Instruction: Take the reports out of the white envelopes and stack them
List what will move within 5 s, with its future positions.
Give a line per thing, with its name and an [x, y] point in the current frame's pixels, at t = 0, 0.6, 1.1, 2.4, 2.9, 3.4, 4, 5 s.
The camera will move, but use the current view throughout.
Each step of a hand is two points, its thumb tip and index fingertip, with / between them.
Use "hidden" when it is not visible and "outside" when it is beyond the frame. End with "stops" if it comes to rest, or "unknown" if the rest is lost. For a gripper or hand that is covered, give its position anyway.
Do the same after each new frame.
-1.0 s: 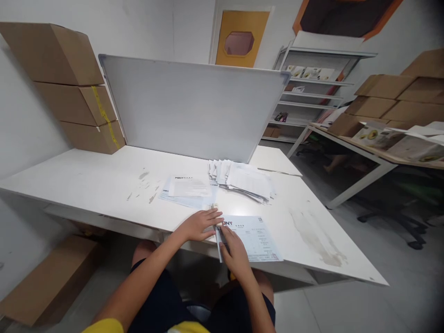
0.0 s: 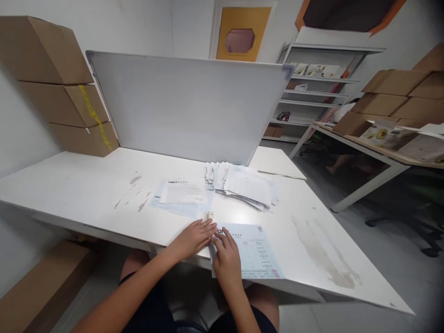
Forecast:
light blue printed form: [248, 251] [246, 250] [284, 191] [250, 187] stops
white report with logo header: [185, 191] [185, 191] [185, 191] [188, 196] [184, 193] [183, 193] [194, 190] [199, 191]
left hand: [210, 239]/[220, 230] [213, 242]/[221, 226] [213, 241]/[210, 215] [163, 197]/[161, 196] [160, 192]/[162, 192] [165, 192]/[164, 190] [174, 193]/[174, 190] [175, 196]/[177, 195]
right hand: [222, 250]/[209, 237] [246, 282]/[235, 259] [272, 209]/[269, 196] [211, 195]/[209, 204] [208, 199]/[204, 203] [209, 196]/[208, 187] [220, 190]/[218, 183] [217, 191]/[218, 191]

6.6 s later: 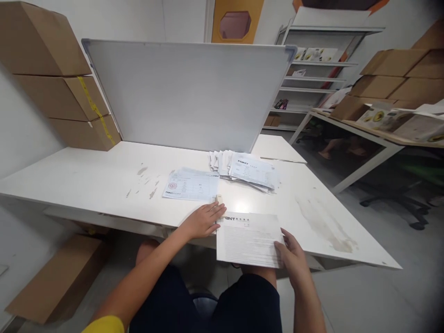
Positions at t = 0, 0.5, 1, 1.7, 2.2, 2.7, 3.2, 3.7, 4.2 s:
white report with logo header: [250, 239] [256, 241] [285, 185] [259, 166] stops
light blue form with red stamp: [189, 188] [189, 188] [189, 188] [189, 189] [158, 198] stops
plain light blue sheet: hidden hidden hidden hidden [195, 180] [191, 183] [190, 180] [173, 182] [147, 209]
left hand: [219, 227]/[228, 211] [219, 222]/[228, 212] [220, 226]/[228, 209] [200, 205]/[202, 190] [166, 213]/[166, 200] [212, 193]/[210, 183] [203, 181]/[204, 174] [168, 204]/[167, 196] [167, 225]/[168, 208]
right hand: [273, 240]/[277, 229] [283, 243]/[285, 231] [306, 191]/[312, 184] [275, 192]/[279, 187] [273, 191]/[275, 187] stops

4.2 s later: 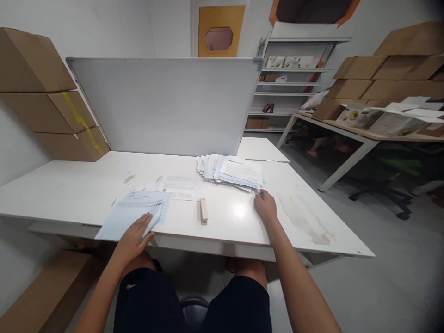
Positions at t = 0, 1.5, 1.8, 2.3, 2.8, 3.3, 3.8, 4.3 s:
light blue form with red stamp: [142, 196] [164, 198] hidden hidden hidden hidden hidden hidden
plain light blue sheet: [132, 218] [156, 218] [157, 216] [191, 222] [218, 219] [214, 223] [214, 260] [223, 247]
left hand: [152, 233]/[153, 216] [162, 236]/[175, 226] [164, 235]/[174, 220] [185, 247]/[199, 232] [202, 248]/[199, 228] [186, 226]/[182, 216] [185, 262]/[185, 258] [201, 256]/[202, 249]
right hand: [258, 195]/[259, 189] [260, 193]/[258, 189] [260, 192]/[257, 188] [215, 248]/[212, 233] [240, 236]/[235, 228] [242, 236]/[239, 228] [243, 273]/[240, 259] [258, 255]/[259, 243]

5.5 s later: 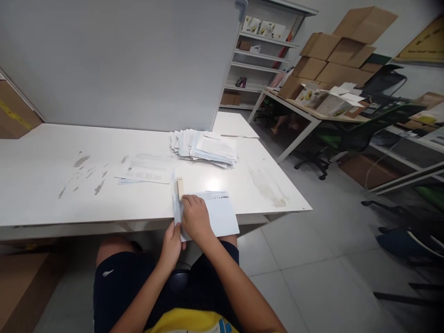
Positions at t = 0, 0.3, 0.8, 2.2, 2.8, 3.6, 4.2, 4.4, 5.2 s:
plain light blue sheet: [210, 214] [209, 215] [138, 221] [214, 154] stops
white report with QR code and blue backing sheet: [145, 169] [145, 169] [145, 169] [145, 167] [134, 204] [165, 241] [160, 253] [157, 258] [183, 255]
left hand: [183, 220]/[184, 229] [184, 221]/[185, 224] [103, 212]/[103, 207] [167, 156]/[160, 146] [132, 227]/[136, 209] [134, 255]/[125, 238] [109, 261]/[112, 248] [105, 274]/[124, 248] [157, 260]/[144, 237]
right hand: [186, 211]/[179, 202] [183, 211]/[176, 204] [186, 212]/[182, 202] [220, 172]/[222, 169] [220, 175]/[223, 172] [193, 246]/[193, 231] [188, 254]/[188, 245] [182, 258]/[185, 244] [208, 246]/[207, 237]

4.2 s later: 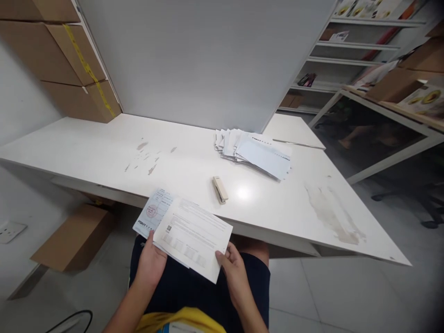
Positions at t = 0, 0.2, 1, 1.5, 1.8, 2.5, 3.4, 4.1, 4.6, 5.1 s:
plain light blue sheet: [263, 157] [263, 157] [263, 157] [263, 157] [263, 157] [263, 157] [263, 157] [265, 148] [263, 149] [188, 164]
white report with QR code and blue backing sheet: [192, 238] [190, 241] [215, 248] [222, 232] [216, 228] [212, 220] [171, 165] [178, 169] [177, 168] hidden
bundle of white and blue papers: hidden hidden hidden hidden hidden hidden [253, 144] [254, 144] [250, 143] [162, 159]
left hand: [151, 228]/[153, 219] [148, 237]/[163, 222] [190, 243]/[180, 218] [198, 236]/[198, 227] [195, 235]/[196, 224] [198, 223]/[194, 213] [157, 166]/[153, 160] [159, 169]/[160, 164] [159, 169]/[161, 164] [141, 158]/[152, 157]
right hand: [219, 249]/[219, 240] [213, 251]/[216, 238] [241, 249]/[241, 240] [250, 230]/[253, 217] [243, 222]/[247, 203] [229, 208]/[217, 206] [244, 169]/[246, 162] [247, 152]/[249, 153] [257, 149]/[254, 146] [189, 166]/[181, 160]

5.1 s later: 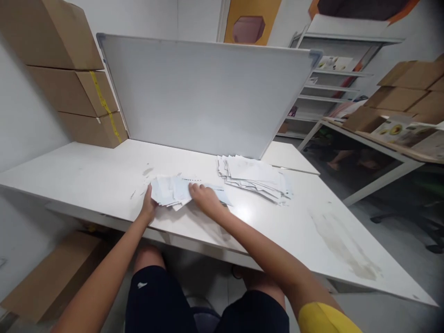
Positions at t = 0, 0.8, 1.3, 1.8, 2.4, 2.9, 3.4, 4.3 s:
plain light blue sheet: [198, 191] [196, 186] [187, 178] [188, 177] [179, 181] [176, 174] [170, 177] [178, 177]
left hand: [151, 185]/[160, 183] [146, 187]/[137, 178] [175, 196]/[176, 195] [173, 191]/[171, 186] [158, 187]/[155, 180] [157, 184]/[152, 180] [150, 184]/[144, 184] [155, 192]/[154, 187]
right hand: [199, 194]/[190, 187] [190, 194]/[187, 196] [185, 191]/[181, 186] [184, 193]/[179, 186] [181, 196]/[173, 186] [183, 193]/[178, 180] unknown

